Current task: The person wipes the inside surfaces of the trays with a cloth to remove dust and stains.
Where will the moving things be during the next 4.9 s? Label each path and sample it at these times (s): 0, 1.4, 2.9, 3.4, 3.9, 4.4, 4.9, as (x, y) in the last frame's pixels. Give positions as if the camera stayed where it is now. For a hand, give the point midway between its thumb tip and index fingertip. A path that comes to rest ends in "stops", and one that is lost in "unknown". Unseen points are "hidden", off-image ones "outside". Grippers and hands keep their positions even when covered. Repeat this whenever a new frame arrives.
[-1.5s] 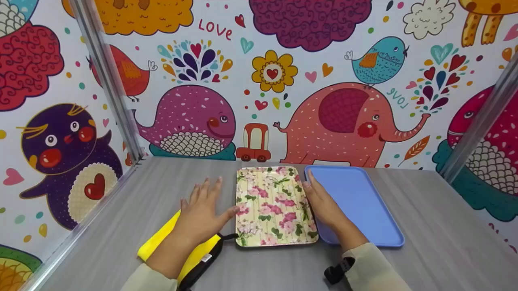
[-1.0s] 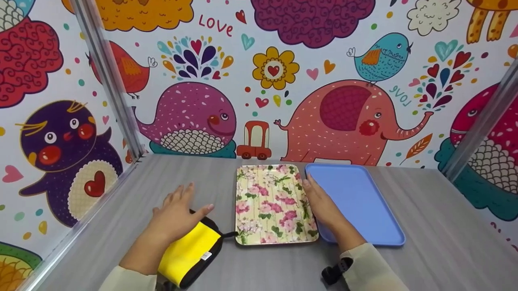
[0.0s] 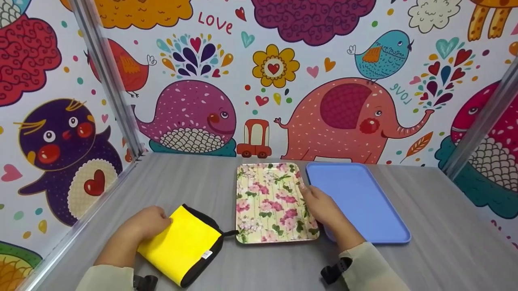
yellow cloth with black trim: (182, 245) (181, 245) (184, 243) (184, 244) (185, 243) (188, 226) (193, 202)
floral patterned tray: (275, 202) (275, 203) (277, 202) (276, 201) (276, 199) (275, 189) (273, 184)
left hand: (168, 225) (166, 227) (178, 224) (177, 226) (178, 224) (179, 207) (181, 190)
right hand: (304, 189) (308, 215) (309, 213) (306, 208) (305, 202) (308, 198) (307, 196)

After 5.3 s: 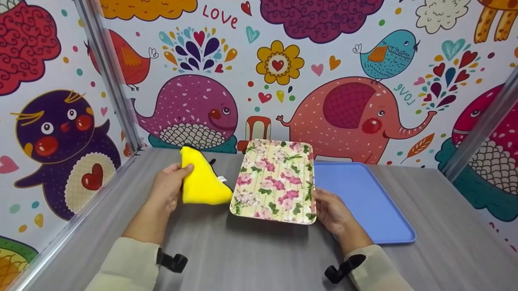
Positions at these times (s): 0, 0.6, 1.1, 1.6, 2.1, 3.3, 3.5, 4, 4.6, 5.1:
yellow cloth with black trim: (202, 180) (218, 178) (228, 172) (240, 167) (238, 173) (237, 179) (241, 179) (255, 182) (273, 186) (278, 187)
floral patterned tray: (275, 180) (275, 176) (273, 175) (275, 174) (275, 175) (273, 176) (273, 175) (274, 174) (278, 173) (281, 171)
left hand: (191, 166) (212, 166) (226, 169) (238, 181) (241, 191) (251, 200) (255, 202) (273, 206) (291, 212) (296, 216)

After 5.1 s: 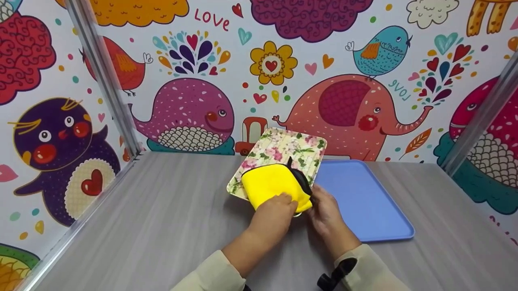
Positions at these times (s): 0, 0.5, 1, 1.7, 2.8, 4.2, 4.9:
yellow cloth with black trim: (275, 187) (274, 182) (268, 173) (254, 169) (241, 165) (266, 174) (273, 176)
floral patterned tray: (278, 171) (277, 172) (276, 171) (269, 174) (265, 174) stops
left hand: (293, 215) (288, 210) (284, 200) (269, 190) (252, 183) (280, 193) (287, 196)
right hand: (306, 188) (305, 189) (304, 189) (300, 189) (299, 188) (299, 191) (297, 193)

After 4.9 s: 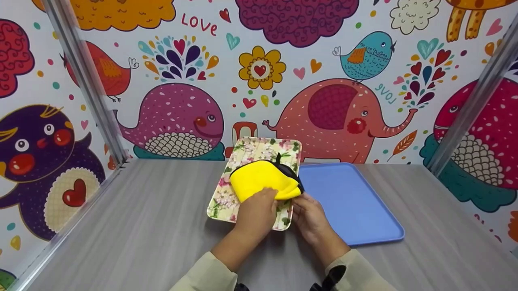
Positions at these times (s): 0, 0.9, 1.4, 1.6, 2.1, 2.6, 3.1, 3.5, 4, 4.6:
yellow cloth with black trim: (264, 181) (260, 177) (252, 172) (248, 170) (237, 168) (229, 168) (224, 166) (223, 166) (226, 168) (231, 169)
floral patterned tray: (257, 183) (253, 183) (251, 184) (250, 184) (249, 186) stops
left hand: (278, 201) (272, 199) (260, 195) (255, 194) (245, 190) (236, 187) (230, 184) (232, 182) (238, 184) (245, 185)

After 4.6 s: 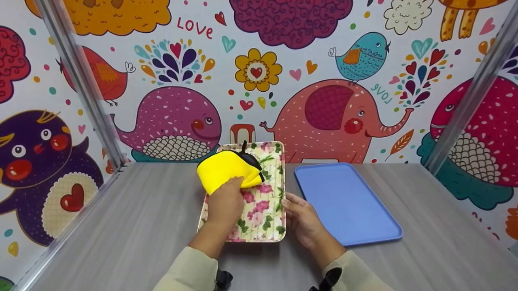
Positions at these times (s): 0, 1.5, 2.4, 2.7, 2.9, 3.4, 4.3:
yellow cloth with black trim: (229, 171) (252, 177) (258, 177) (256, 178) (255, 176) (250, 172) (235, 165)
left hand: (243, 187) (267, 196) (275, 199) (270, 200) (268, 198) (259, 195) (241, 185)

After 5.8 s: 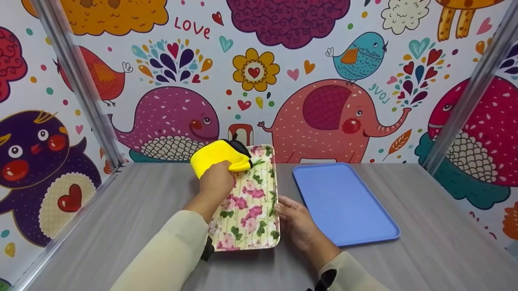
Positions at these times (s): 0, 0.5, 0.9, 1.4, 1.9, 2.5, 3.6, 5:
yellow cloth with black trim: (219, 159) (229, 158) (237, 159) (247, 158) (252, 159) (246, 164) (231, 164) (250, 169)
left hand: (232, 171) (242, 171) (249, 172) (257, 173) (265, 180) (252, 187) (238, 185) (265, 188)

